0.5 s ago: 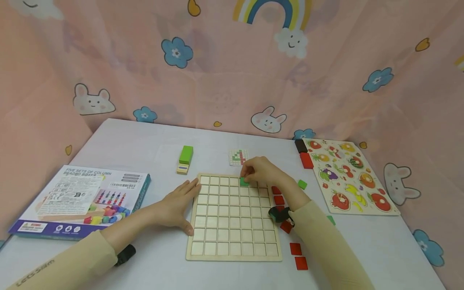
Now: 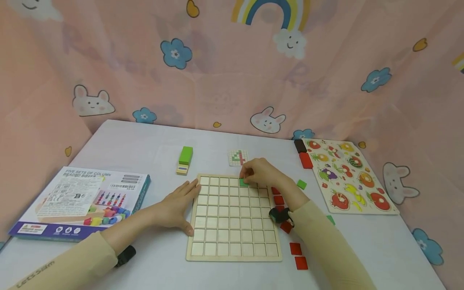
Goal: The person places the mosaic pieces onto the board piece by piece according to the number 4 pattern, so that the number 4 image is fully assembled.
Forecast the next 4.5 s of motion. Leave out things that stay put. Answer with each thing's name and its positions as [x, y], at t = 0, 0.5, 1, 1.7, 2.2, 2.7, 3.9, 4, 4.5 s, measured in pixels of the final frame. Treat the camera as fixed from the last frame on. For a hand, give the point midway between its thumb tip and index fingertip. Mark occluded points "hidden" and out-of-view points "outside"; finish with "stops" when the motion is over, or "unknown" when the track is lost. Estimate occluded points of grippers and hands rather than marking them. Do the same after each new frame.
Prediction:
green square tile: [298, 200] [298, 200] [297, 199] [274, 187] [238, 187] [233, 190] stops
right hand: [244, 180] [284, 185] [298, 201] [275, 186] [239, 185] [233, 189] [301, 179] [303, 182] [301, 185]

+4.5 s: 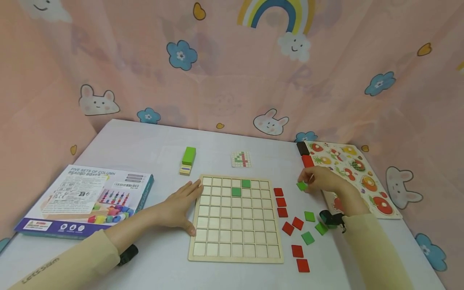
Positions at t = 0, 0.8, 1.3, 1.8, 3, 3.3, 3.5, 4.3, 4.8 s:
green square tile: [302, 185] [274, 177] [238, 189] [227, 201] stops
green square tile: [310, 217] [310, 217] [310, 217] [310, 217] [310, 217] [310, 217] [309, 215] [282, 192] [230, 201]
right hand: [303, 187] [274, 178] [237, 190] [225, 200] [295, 200] [308, 214] [308, 216] [284, 191] [232, 200]

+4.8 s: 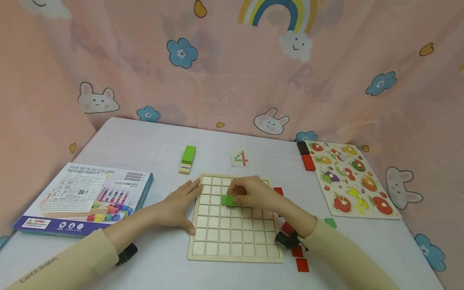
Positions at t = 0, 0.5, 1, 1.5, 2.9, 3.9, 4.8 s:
green square tile: [230, 201] [216, 208] stops
green square tile: hidden hidden hidden hidden [307, 235] [254, 213] [214, 222]
right hand: [232, 199] [216, 207] [213, 209] [233, 198] [304, 235] [255, 213] [216, 220]

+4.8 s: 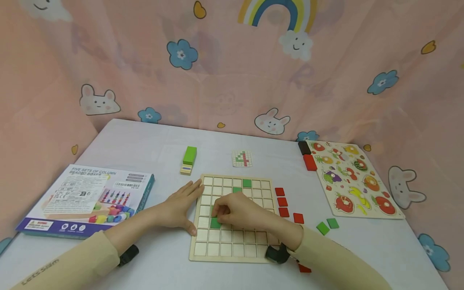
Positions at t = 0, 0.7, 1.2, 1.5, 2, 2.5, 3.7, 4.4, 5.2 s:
green square tile: [323, 229] [323, 229] [323, 229] [323, 229] [322, 226] [304, 213] [226, 222] stops
right hand: [217, 221] [217, 220] [282, 207] [312, 221] [320, 229] [306, 214] [226, 220] [235, 214] [322, 215]

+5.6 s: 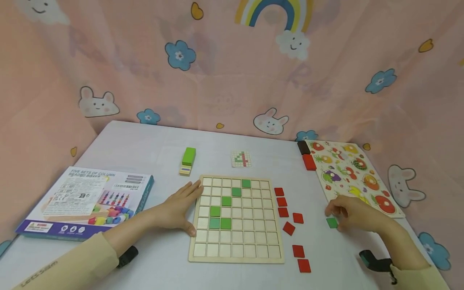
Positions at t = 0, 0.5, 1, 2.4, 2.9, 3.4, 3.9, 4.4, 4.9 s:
green square tile: [332, 222] [323, 220] [278, 206] [237, 224] stops
red square tile: [279, 192] [279, 192] [279, 192] [279, 192] [279, 192] [279, 192] [280, 191] [258, 185] [247, 192]
right hand: [331, 223] [324, 219] [280, 206] [239, 221] [273, 184] [280, 191] [282, 189] [259, 183] [247, 191]

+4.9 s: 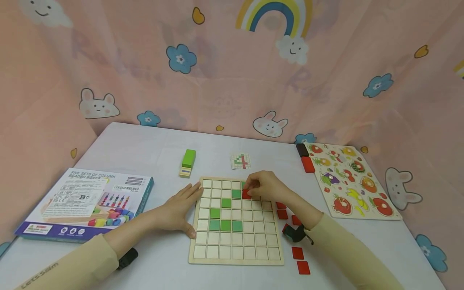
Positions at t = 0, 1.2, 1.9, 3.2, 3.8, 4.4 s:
red square tile: [281, 205] [280, 204] [274, 196] [246, 204] stops
right hand: [247, 192] [281, 202] [274, 195] [250, 201] [280, 209] [281, 212]

